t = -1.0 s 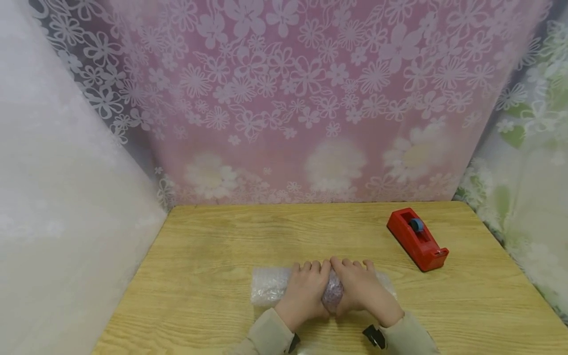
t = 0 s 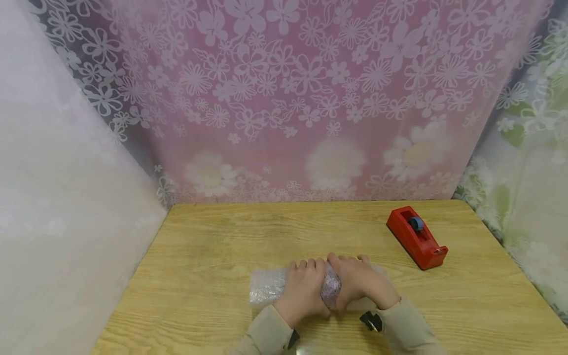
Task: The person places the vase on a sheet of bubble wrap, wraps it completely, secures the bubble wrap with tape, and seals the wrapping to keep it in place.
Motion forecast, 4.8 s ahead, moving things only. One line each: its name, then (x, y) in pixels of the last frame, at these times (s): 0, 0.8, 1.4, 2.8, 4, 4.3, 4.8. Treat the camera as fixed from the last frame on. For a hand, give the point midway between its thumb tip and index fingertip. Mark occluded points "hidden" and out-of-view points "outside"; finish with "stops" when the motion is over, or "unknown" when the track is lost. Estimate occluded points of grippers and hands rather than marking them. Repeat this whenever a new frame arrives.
left hand: (331, 291) (332, 288) (332, 287) (322, 288) (328, 280) (328, 278) (328, 275)
right hand: (337, 291) (337, 283) (339, 285) (341, 284) (326, 261) (324, 259) (323, 258)

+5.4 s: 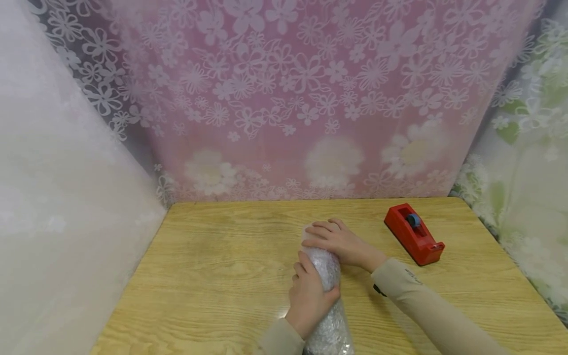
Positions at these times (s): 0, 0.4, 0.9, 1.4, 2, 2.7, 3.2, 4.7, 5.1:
right hand: (319, 246) (321, 243) (348, 224) (427, 222) (437, 239) (435, 235) unknown

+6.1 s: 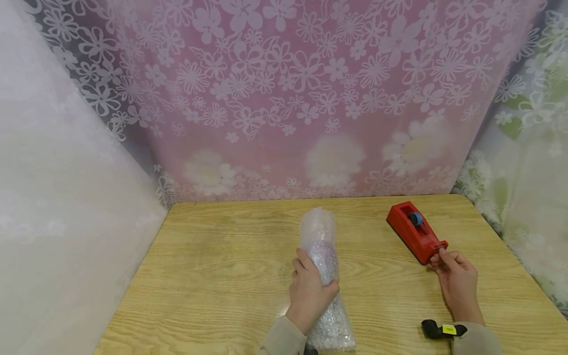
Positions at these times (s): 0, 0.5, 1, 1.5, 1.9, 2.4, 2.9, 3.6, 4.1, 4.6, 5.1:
strip of clear tape: hidden hidden (437, 249) (437, 250) (426, 250) (349, 245) (318, 252) (319, 252) (319, 252) (323, 253) (325, 254)
right hand: (445, 253) (444, 251) (444, 251) (445, 252) (432, 248) (355, 246) (324, 254) (327, 252) (332, 253) (341, 258) (343, 260)

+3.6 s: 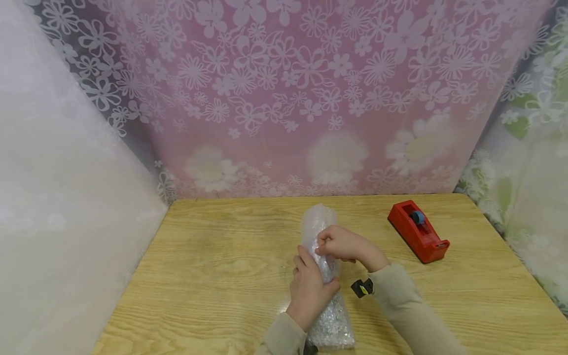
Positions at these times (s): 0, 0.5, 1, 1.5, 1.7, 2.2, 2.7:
bubble-wrapped vase: (325, 274) (324, 274) (325, 273) (325, 274) (324, 274) (324, 274) (321, 261)
left hand: (323, 261) (323, 261) (323, 261) (323, 260) (328, 256) (335, 255) (331, 244)
right hand: (328, 250) (333, 252) (342, 257) (344, 259) (343, 258) (339, 251) (336, 239)

